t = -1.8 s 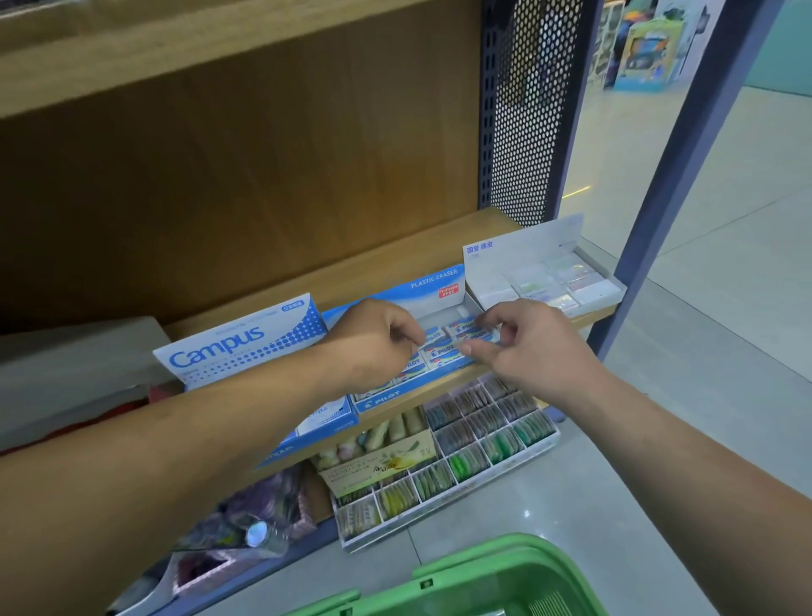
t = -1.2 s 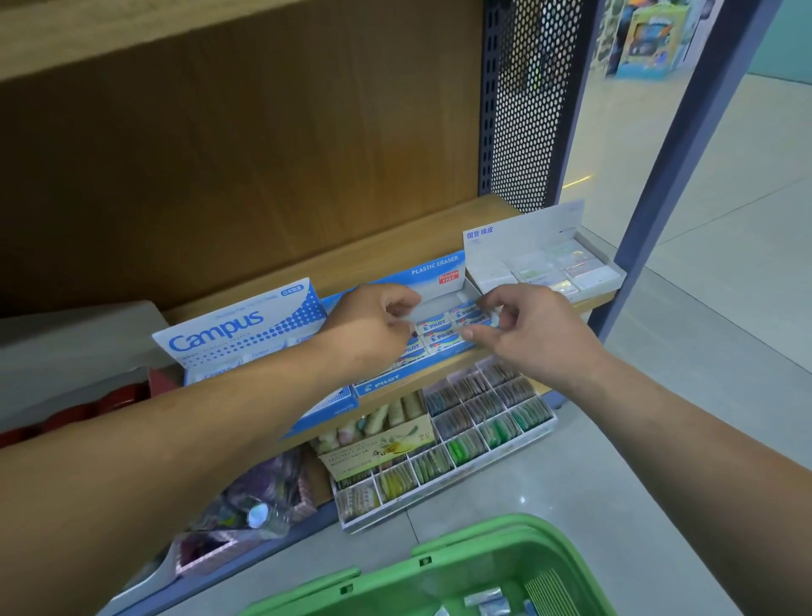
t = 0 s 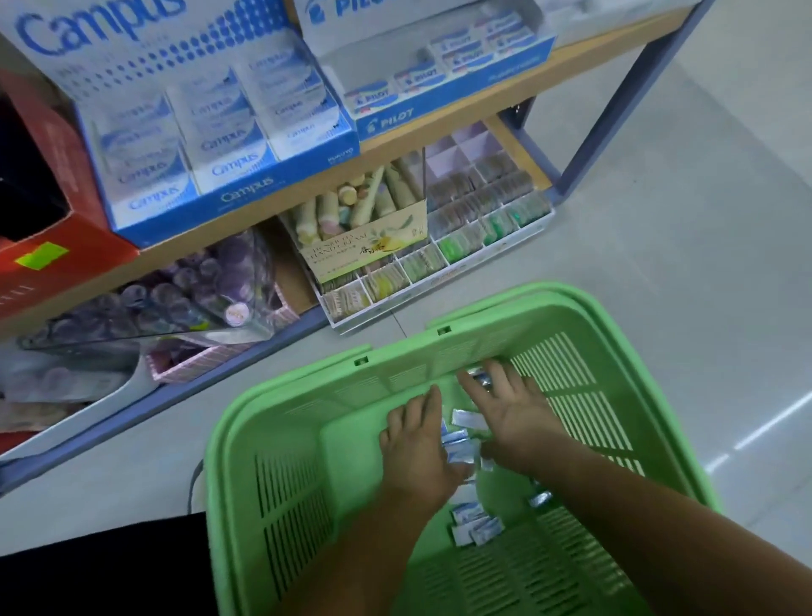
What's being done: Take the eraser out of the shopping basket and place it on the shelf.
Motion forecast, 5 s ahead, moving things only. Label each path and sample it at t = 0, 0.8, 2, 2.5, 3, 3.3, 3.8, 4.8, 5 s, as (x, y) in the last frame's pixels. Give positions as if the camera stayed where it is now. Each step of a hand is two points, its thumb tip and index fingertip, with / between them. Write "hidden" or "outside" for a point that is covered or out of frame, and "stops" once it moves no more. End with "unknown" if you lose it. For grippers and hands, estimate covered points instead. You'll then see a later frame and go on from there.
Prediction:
Campus eraser: hidden (454, 448) (448, 364) (409, 135) (345, 27) outside (160, 41) hidden hidden
blue and white Pilot eraser: hidden hidden hidden hidden (392, 111) (311, 73) (276, 122) (282, 67) (318, 53)
white wrapped eraser: hidden hidden (561, 414) (608, 74) (488, 2) (417, 22) (338, 50) (376, 37) (448, 25)
white wrapped eraser: hidden hidden (591, 412) hidden hidden hidden hidden (410, 46) (482, 29)
left hand: (473, 461)/(432, 383) (465, 461)/(444, 440) (479, 388)/(448, 383) (557, 187)/(485, 150) (397, 73)/(370, 84) outside (184, 47)/(161, 33) (279, 74)/(292, 39) (278, 56)/(292, 26)
right hand: (477, 442)/(463, 364) (469, 463)/(456, 403) (473, 410)/(486, 401) (428, 92)/(469, 125) (373, 41)/(371, 55) (316, 36)/(305, 48) (236, 41)/(254, 86) (284, 51)/(298, 69) (362, 54)/(364, 52)

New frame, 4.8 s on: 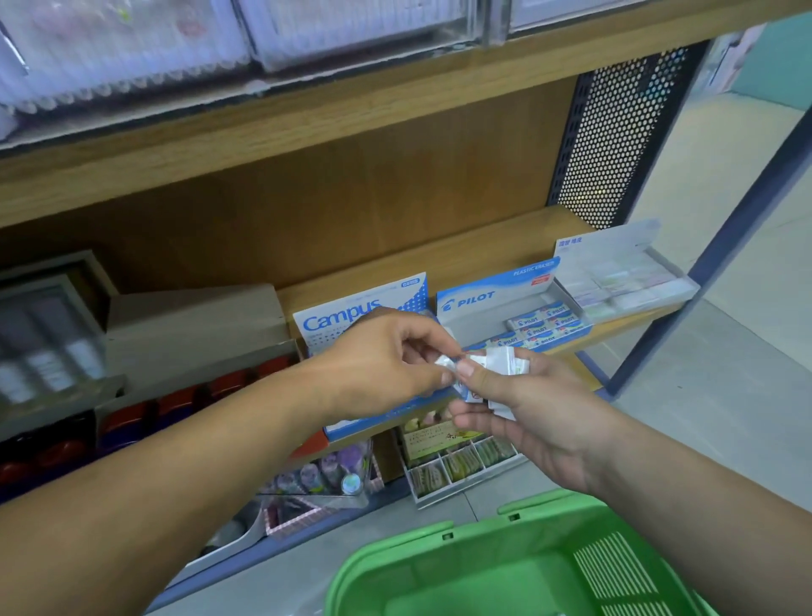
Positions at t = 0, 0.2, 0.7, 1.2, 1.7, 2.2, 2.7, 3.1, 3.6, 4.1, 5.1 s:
blue and white Pilot eraser: (450, 370) (467, 362) (486, 352) (478, 338) hidden hidden hidden hidden hidden hidden hidden
blue and white Pilot eraser: hidden (505, 355) (522, 341) (545, 347) (531, 311) (517, 314) (466, 328) (469, 332) hidden hidden hidden
white wrapped eraser: (500, 361) (535, 354) (553, 345) (579, 350) (561, 298) (558, 286) (538, 297) (535, 298) (510, 322) (471, 321) (543, 338)
white wrapped eraser: (518, 367) (554, 358) (573, 350) (600, 353) (576, 295) (575, 284) (553, 296) (550, 296) (527, 311) (506, 305) (561, 309)
left hand: (449, 374)/(457, 358) (448, 363)/(456, 349) (475, 360)/(470, 326) (475, 341)/(466, 330) (486, 326)/(489, 332) (511, 310)/(510, 304) (451, 326)/(467, 318) (464, 338)/(467, 321) (513, 289)/(506, 304) (468, 312)/(464, 301) (541, 359)/(539, 332)
right hand: (456, 368)/(454, 364) (492, 367)/(487, 355) (509, 357)/(514, 338) (531, 359)/(548, 349) (534, 323)/(542, 310) (526, 312)/(530, 296) (519, 310)/(518, 315) (515, 312)/(517, 312) (521, 345)/(495, 316) (492, 334)/(492, 312) (562, 331)/(548, 315)

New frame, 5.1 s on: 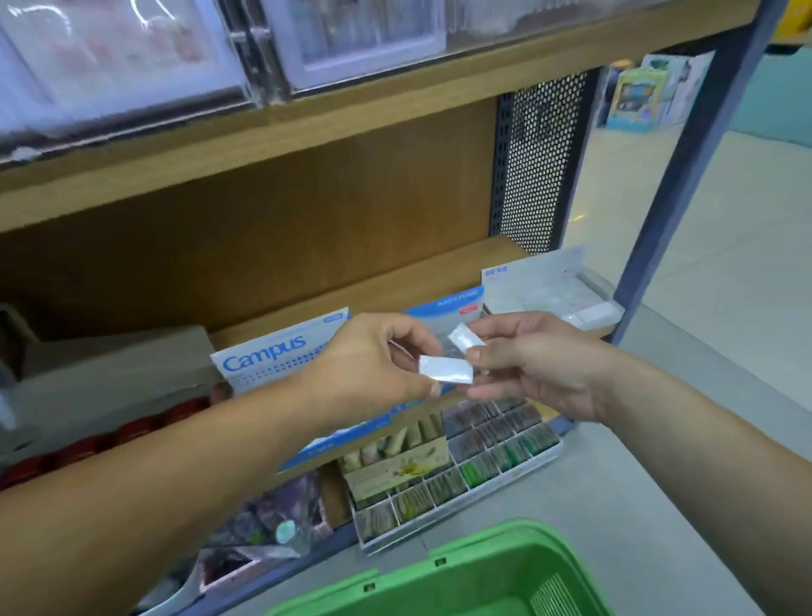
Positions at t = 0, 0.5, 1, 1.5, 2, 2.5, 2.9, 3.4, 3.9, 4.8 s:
white wrapped eraser: (445, 370) (514, 309) (531, 330) hidden hidden hidden hidden hidden hidden hidden
white wrapped eraser: (466, 339) (583, 320) (569, 312) (578, 305) (592, 296) hidden hidden hidden hidden hidden
left hand: (441, 391)/(438, 363) (504, 315)/(505, 299) (525, 321)/(525, 324) (581, 311)/(579, 301) (591, 288)/(591, 289) (566, 294)/(562, 282) (487, 593)/(504, 602) outside outside outside
right hand: (465, 361)/(456, 345) (578, 334)/(579, 320) (573, 320)/(572, 308) (584, 314)/(590, 297) (608, 320)/(621, 306) (596, 341)/(609, 324) outside/(500, 603) outside outside outside

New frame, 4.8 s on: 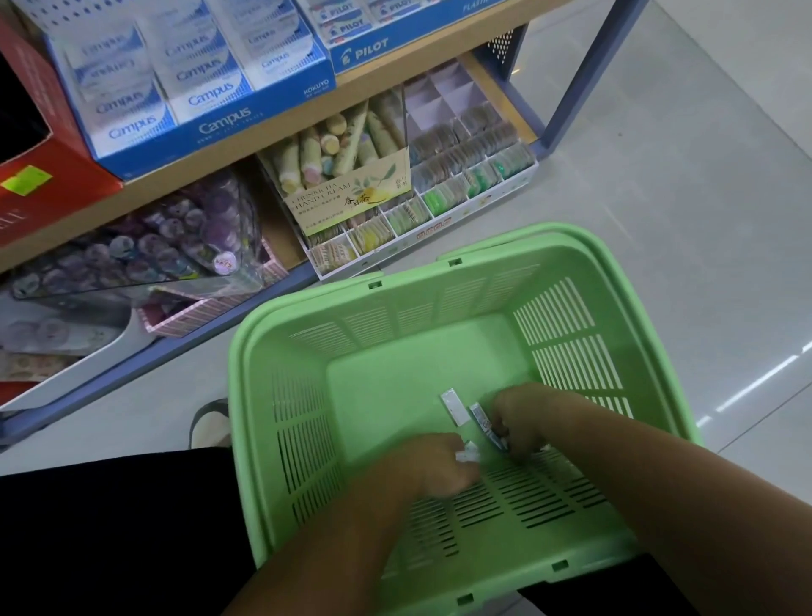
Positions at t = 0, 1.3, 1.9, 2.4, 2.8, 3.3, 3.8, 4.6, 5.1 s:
white wrapped eraser: hidden hidden (349, 113) (351, 33) outside outside outside outside outside
bunch of small wrapped erasers: (492, 429) (486, 307) (597, 117) (530, 62) (552, 36) (574, 24) outside outside outside
blue and white Pilot eraser: hidden hidden hidden hidden hidden (422, 23) outside outside outside
left hand: (482, 457)/(466, 461) (478, 314)/(486, 328) (464, 120)/(448, 152) (477, 55)/(464, 75) (422, 113)/(442, 61) outside outside outside outside
right hand: (521, 454)/(510, 442) (451, 371)/(449, 314) (449, 119)/(455, 50) (406, 38)/(416, 50) outside outside outside outside outside

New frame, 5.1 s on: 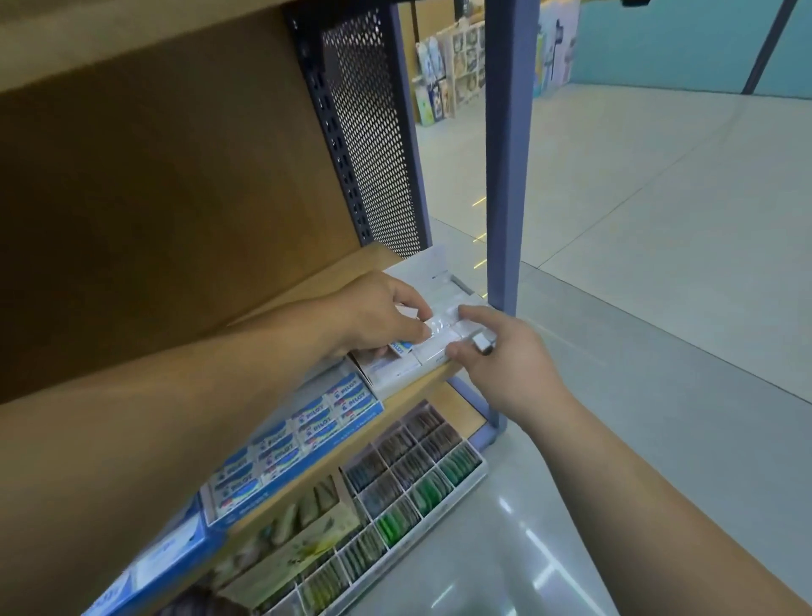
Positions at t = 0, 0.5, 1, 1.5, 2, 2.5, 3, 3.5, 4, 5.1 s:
bunch of small wrapped erasers: (483, 342) (452, 351) (361, 386) (376, 378) (402, 388) (342, 402) (324, 408) (360, 399) (480, 349) (254, 446)
blue and white Pilot eraser: (402, 347) (387, 332) (292, 382) (312, 379) (335, 377) hidden hidden hidden hidden hidden
white wrapped eraser: hidden hidden hidden hidden hidden (273, 397) (246, 405) (292, 392) (380, 345) hidden
Campus eraser: hidden hidden hidden hidden hidden hidden (167, 468) (200, 411) (342, 333) (100, 475)
left hand: (432, 330)/(430, 321) (407, 291)/(413, 292) (259, 380)/(255, 358) (312, 371)/(313, 383) (327, 377)/(320, 386) (256, 342)/(297, 359) (218, 373)/(218, 428) (280, 396)/(275, 392) (362, 337)/(365, 334) (185, 462)/(180, 440)
right hand: (449, 340)/(455, 307) (394, 330)/(410, 342) (303, 364)/(324, 384) (317, 354)/(332, 363) (350, 376)/(360, 370) (274, 379)/(291, 387) (264, 386)/(282, 404) (310, 374)/(322, 392) (438, 328)/(439, 333) (158, 432)/(214, 454)

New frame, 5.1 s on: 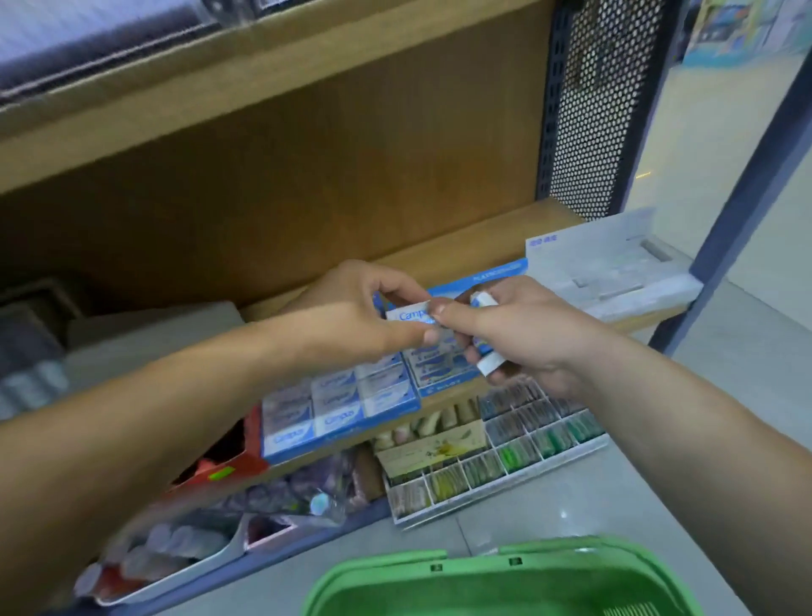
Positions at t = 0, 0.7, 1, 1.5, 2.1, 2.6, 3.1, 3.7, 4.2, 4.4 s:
bunch of small wrapped erasers: (486, 334) (411, 373) (412, 383) (386, 369) (414, 366) (484, 336) (580, 333) (579, 352) (556, 345) (537, 346)
Campus eraser: (412, 314) (285, 388) (277, 395) (260, 403) hidden hidden hidden hidden hidden hidden
blue and white Pilot eraser: hidden hidden hidden (267, 373) (346, 353) (368, 349) (466, 330) (476, 324) (450, 331) (456, 329)
left hand: (439, 330)/(436, 312) (293, 402)/(288, 386) (293, 375)/(304, 377) (279, 285)/(310, 321) (333, 305)/(358, 332) (366, 349)/(367, 336) (455, 323)/(463, 325) (447, 318)/(483, 317) (451, 337)/(467, 307) (450, 325)/(439, 312)
right hand: (425, 302)/(444, 334) (352, 370)/(365, 350) (358, 383)/(356, 347) (326, 360)/(340, 360) (358, 344)/(372, 359) (430, 312)/(442, 321) (529, 301)/(539, 314) (530, 322)/(534, 327) (508, 314)/(519, 320) (489, 319)/(503, 326)

